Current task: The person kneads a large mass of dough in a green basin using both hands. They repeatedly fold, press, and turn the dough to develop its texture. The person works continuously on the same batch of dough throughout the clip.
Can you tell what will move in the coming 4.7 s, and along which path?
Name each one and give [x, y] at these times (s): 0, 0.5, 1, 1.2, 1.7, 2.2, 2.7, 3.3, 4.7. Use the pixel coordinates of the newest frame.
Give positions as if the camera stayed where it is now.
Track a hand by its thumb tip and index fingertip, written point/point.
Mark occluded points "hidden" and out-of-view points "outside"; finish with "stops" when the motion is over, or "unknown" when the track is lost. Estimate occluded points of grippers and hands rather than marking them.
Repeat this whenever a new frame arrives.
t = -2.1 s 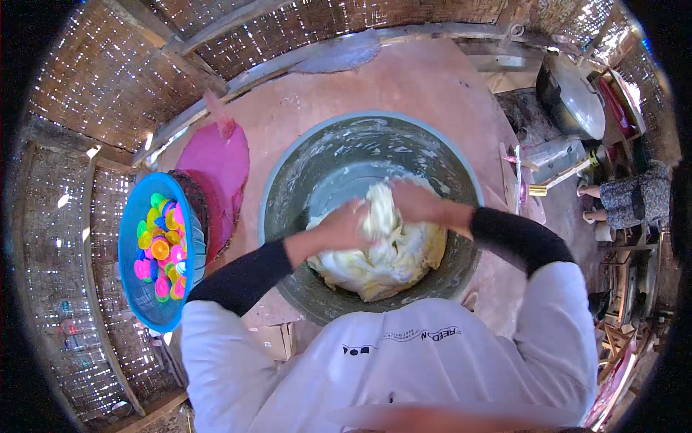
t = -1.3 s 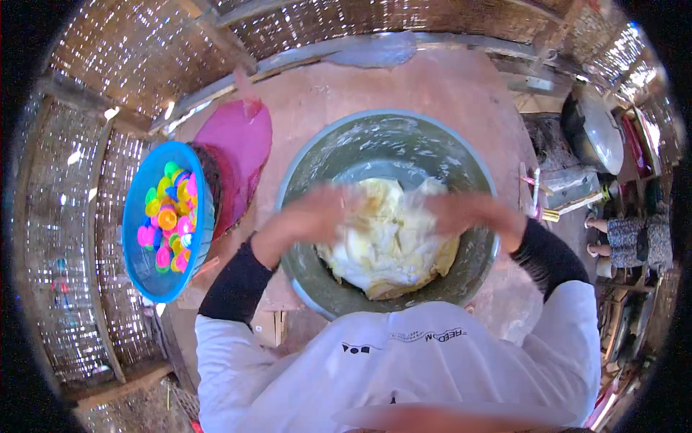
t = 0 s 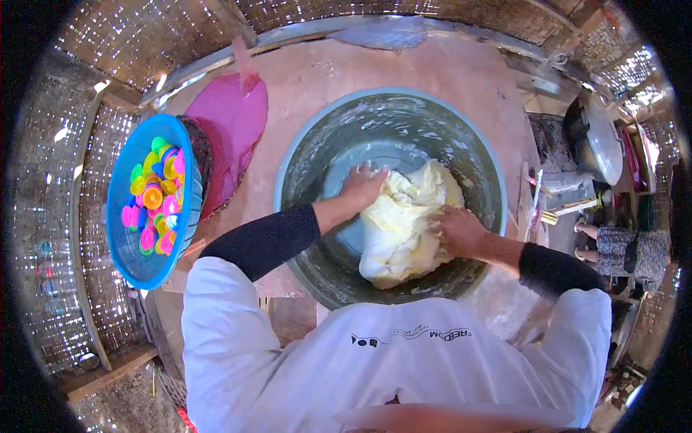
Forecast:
left hand: [383, 173]/[371, 163] [376, 161]/[386, 168] [372, 172]/[370, 176] [389, 191]/[364, 182] [355, 175]/[346, 172] [380, 145]/[371, 145] [367, 265]/[381, 249] [372, 166]/[369, 149] [379, 272]/[385, 249]
right hand: [442, 246]/[428, 236] [392, 185]/[393, 181] [383, 246]/[395, 236] [377, 210]/[382, 204] [426, 179]/[428, 172] [398, 139]/[406, 148] [415, 243]/[411, 233] [442, 214]/[445, 200] [433, 264]/[430, 253]

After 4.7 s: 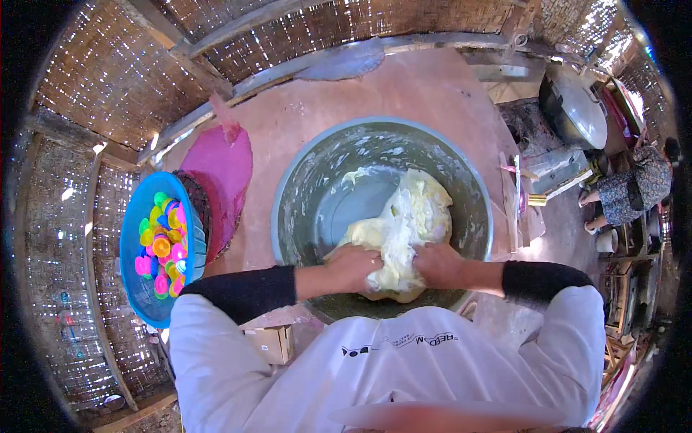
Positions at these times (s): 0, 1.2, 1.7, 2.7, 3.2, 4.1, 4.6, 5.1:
large mass of pale yellow dough: [398, 235] [391, 232] [389, 229] [387, 231] [385, 227] [390, 228] [384, 223] [388, 236]
left hand: [372, 285]/[375, 263] [372, 141]/[363, 111] [369, 133]/[359, 107] [361, 174]/[361, 180] [351, 172]/[346, 176] [359, 277]/[375, 245] [370, 205]/[361, 177] [365, 270]/[367, 258]
right hand: [424, 269]/[420, 259] [422, 167]/[408, 177] [392, 159]/[383, 167] [381, 212]/[378, 204] [395, 201]/[401, 175] [417, 265]/[398, 231] [379, 176]/[384, 170] [398, 264]/[391, 248]

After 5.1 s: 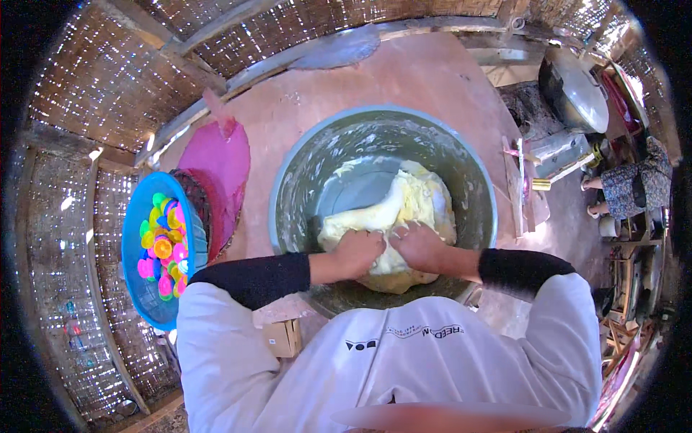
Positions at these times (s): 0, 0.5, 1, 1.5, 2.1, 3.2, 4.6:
left hand: [370, 259]/[371, 247] [356, 229]/[364, 202] [386, 152]/[390, 161] [383, 163]/[397, 172] [364, 249]/[365, 242] [346, 143]/[341, 139] [378, 183]/[375, 167]
right hand: [403, 252]/[396, 236] [404, 240]/[398, 211] [422, 163]/[427, 175] [387, 163]/[384, 164] [394, 227]/[391, 224] [368, 152]/[364, 157] [399, 174]/[400, 172]

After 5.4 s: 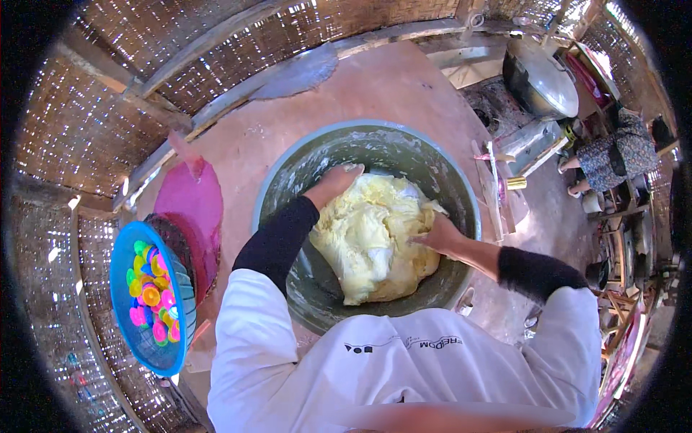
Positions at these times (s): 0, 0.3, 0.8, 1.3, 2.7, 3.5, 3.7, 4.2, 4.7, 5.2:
large mass of pale yellow dough: [376, 236] [379, 239] [375, 248] [377, 248] [379, 250] [378, 241] [376, 240] [374, 241] [374, 241] [375, 235]
left hand: [359, 169]/[355, 174] [383, 169]/[386, 185] [353, 206]/[360, 205] [365, 297]/[358, 285] [340, 190]/[340, 195] [360, 295]/[368, 266] [374, 259]/[362, 195] [362, 223]/[358, 191] [363, 234]/[349, 191] [371, 282]/[358, 226]
right hand: [404, 234]/[408, 209] [389, 203]/[398, 192] [370, 206]/[369, 193] [404, 274]/[400, 265] [373, 177]/[373, 186] [411, 282]/[403, 258] [387, 243]/[379, 213] [370, 203]/[372, 192] [372, 214]/[371, 199] [406, 249]/[390, 227]

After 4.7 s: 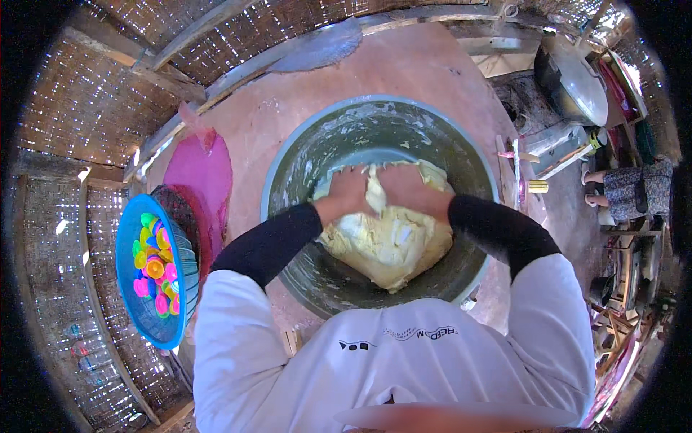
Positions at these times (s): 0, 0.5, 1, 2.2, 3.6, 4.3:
large mass of pale yellow dough: [385, 227] [387, 222] [388, 223] [381, 234] [397, 221] [395, 220]
left hand: [374, 219]/[365, 172] [378, 269]/[370, 210] [382, 184]/[363, 158] [354, 144]/[336, 124] [366, 240]/[362, 194] [369, 205]/[348, 175]
right hand: [386, 198]/[387, 183] [417, 239]/[403, 215] [382, 165]/[385, 161] [333, 194]/[321, 195] [408, 224]/[397, 197] [388, 190]/[382, 179]

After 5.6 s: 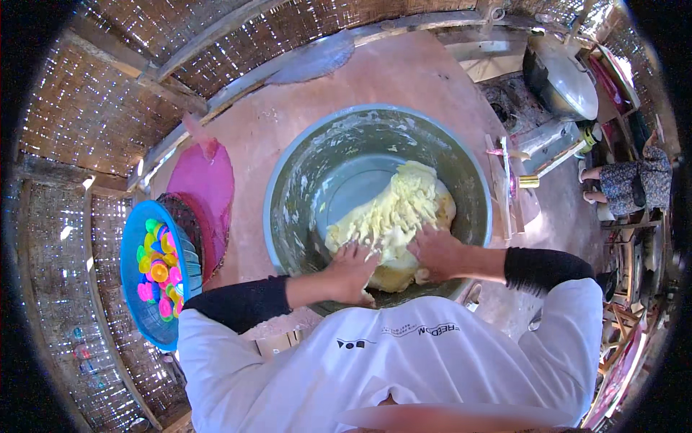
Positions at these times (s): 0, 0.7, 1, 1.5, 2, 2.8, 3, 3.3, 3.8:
large mass of pale yellow dough: [395, 225] [387, 226] [389, 229] [383, 226] [381, 236] [389, 217] [384, 218] [380, 216] [379, 216]
left hand: [368, 298]/[376, 245] [368, 220]/[354, 187] [390, 260]/[372, 215] [372, 239]/[357, 201] [351, 196]/[349, 182] [370, 173]/[383, 178] [373, 196]/[370, 190] [355, 212]/[342, 183] [343, 202]/[345, 186]
right hand: [422, 260]/[412, 237] [391, 205]/[382, 188] [407, 227]/[401, 217] [393, 217]/[387, 202] [437, 227]/[432, 215] [385, 146]/[375, 155] [360, 153]/[367, 155] [377, 201]/[379, 178] [376, 217]/[372, 204]

